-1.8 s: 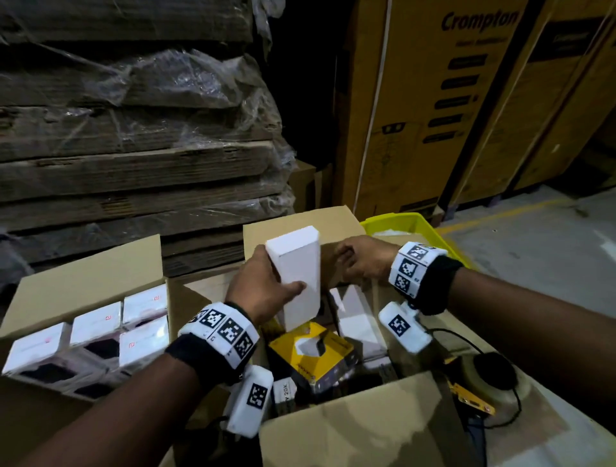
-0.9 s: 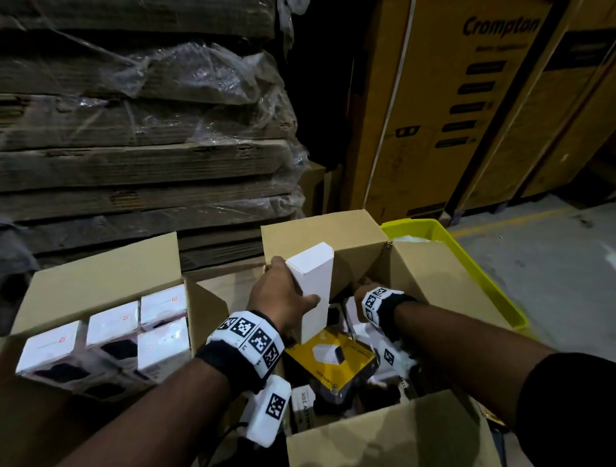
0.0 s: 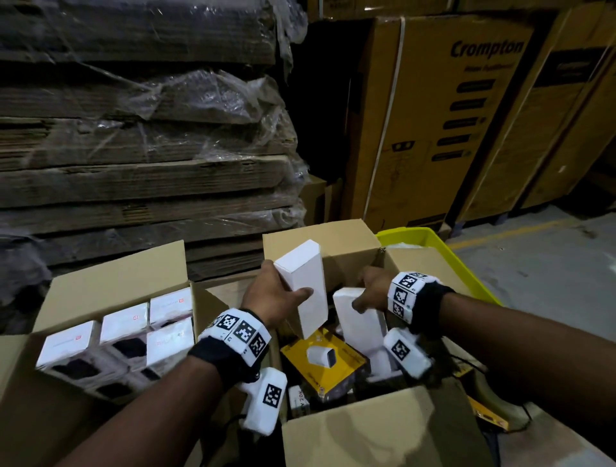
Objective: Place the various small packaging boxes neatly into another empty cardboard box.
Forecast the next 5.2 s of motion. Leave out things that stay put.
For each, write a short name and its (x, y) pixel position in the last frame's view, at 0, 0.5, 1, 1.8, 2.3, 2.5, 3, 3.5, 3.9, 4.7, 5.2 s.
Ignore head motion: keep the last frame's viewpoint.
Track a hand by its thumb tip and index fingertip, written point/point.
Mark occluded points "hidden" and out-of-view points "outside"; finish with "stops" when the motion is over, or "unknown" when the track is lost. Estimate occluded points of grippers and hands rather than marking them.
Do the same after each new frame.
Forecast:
plain white box: (304, 286) (251, 271) (40, 343) (21, 405) (27, 390) (20, 389) (17, 384) (17, 384) (23, 384) (65, 413) (89, 454)
plain white box: (360, 320) (357, 289) (71, 409) (15, 432) (49, 413) (42, 422) (78, 449) outside outside outside hidden
left hand: (310, 289)/(283, 268) (255, 268)/(223, 243) (15, 343)/outside outside (6, 373)/outside (2, 372)/outside (9, 374)/outside (7, 373)/outside (12, 376)/outside (20, 397)/(12, 391) (17, 406)/(8, 386)
right hand: (354, 312)/(360, 292) (365, 254)/(357, 228) (186, 275)/(172, 238) (91, 362)/(100, 328) (102, 368)/(106, 330) (95, 382)/(95, 337) (121, 430)/(139, 388) (133, 455)/(154, 434) (139, 452)/(145, 438) outside/(94, 392) outside/(118, 406)

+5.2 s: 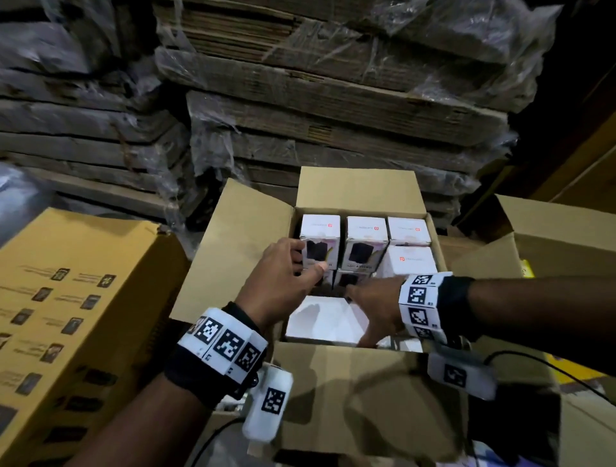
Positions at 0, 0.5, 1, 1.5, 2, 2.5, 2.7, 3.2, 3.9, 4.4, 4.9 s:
plain white box: (325, 321) (319, 331) (340, 331) stops
yellow box with charger picture: (573, 371) (573, 371) (573, 371) (573, 371) (573, 371) (573, 371) (565, 354) (571, 340) (615, 341) (614, 372) (614, 372)
left hand: (325, 262)/(306, 242) (325, 261)/(306, 244) (339, 266)/(320, 248) (518, 259)/(492, 237) outside (603, 326)/(573, 297) (578, 315)/(561, 291) (577, 316)/(560, 294) (606, 334)/(582, 303) (564, 316)/(567, 302) (542, 319)/(565, 305)
right hand: (355, 350)/(348, 295) (361, 342)/(341, 333) (367, 317)/(351, 312) (559, 270)/(532, 254) outside (573, 342)/(584, 348) (567, 349)/(583, 355) (578, 341)/(586, 347) outside (554, 359)/(548, 352) (538, 392)/(516, 362)

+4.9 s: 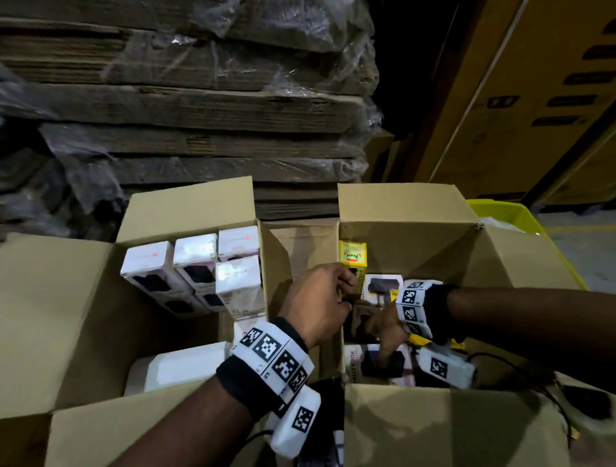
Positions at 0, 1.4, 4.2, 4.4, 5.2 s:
white Halley product box: (375, 364) (222, 265) (244, 306) stops
white Halley product box: (382, 288) hidden hidden hidden (401, 256)
left hand: (346, 305)/(361, 286) (216, 270)/(189, 203) (392, 294)/(386, 272) (391, 293)/(385, 270) (412, 291)/(394, 229)
right hand: (373, 369)/(371, 340) (240, 250)/(238, 202) unknown

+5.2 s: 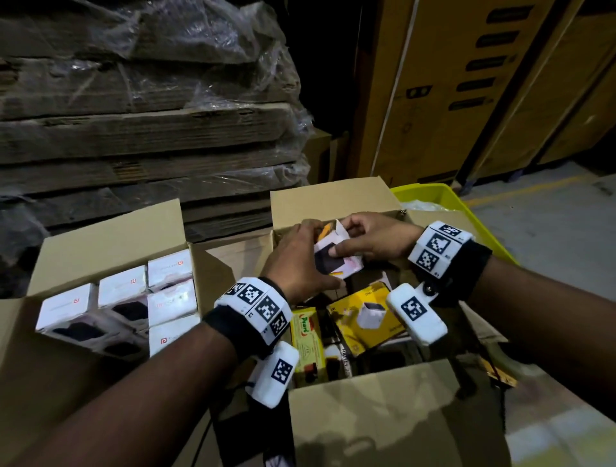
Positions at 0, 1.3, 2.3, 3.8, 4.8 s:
white Halley product box: (336, 252) (309, 251) (304, 246) (46, 383) (72, 396)
white Halley product box: hidden hidden hidden (124, 379) (170, 390)
left hand: (345, 285)/(322, 229) (310, 261)/(287, 238) (306, 252)/(286, 236) (36, 408)/outside (57, 425)/(42, 374)
right hand: (333, 256)/(330, 243) (317, 340)/(307, 308) (324, 300)/(317, 281) (140, 388)/(121, 321) (184, 397)/(163, 368)

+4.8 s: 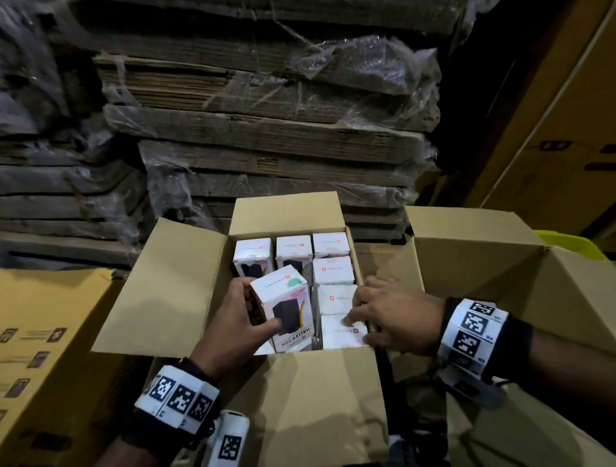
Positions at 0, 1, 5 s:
white Halley product box: (284, 308) (288, 275) (295, 317)
left hand: (280, 323)/(262, 286) (285, 290)/(267, 257) (319, 255)/(316, 250)
right hand: (356, 340)/(336, 314) (298, 283)/(289, 242) (356, 241)/(336, 240)

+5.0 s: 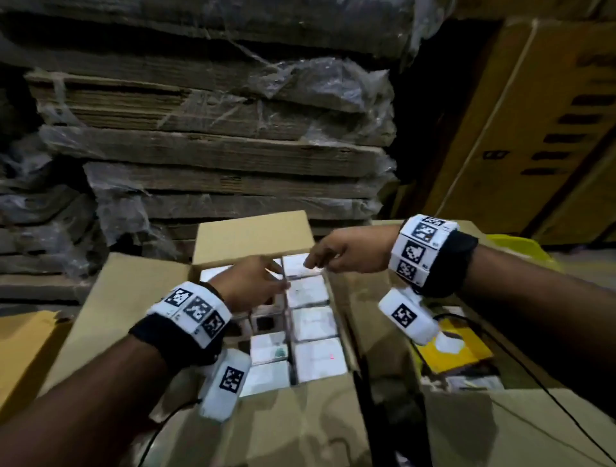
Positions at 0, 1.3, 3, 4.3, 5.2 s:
yellow box with charger picture: (452, 347) (446, 352) (453, 309) (460, 307) (460, 307)
white Halley product box: hidden (494, 379) (506, 360) (544, 325) (530, 320)
white Halley product box: hidden (422, 396) (422, 396) (443, 406) (446, 383)
left hand: (289, 283)/(286, 276) (457, 319)/(440, 303) (460, 322)/(459, 317) (451, 389)/(442, 383) (454, 389)/(441, 365)
right hand: (326, 265)/(306, 265) (450, 334)/(439, 313) (496, 374)/(462, 363) (493, 327)/(524, 310) (489, 325)/(504, 314)

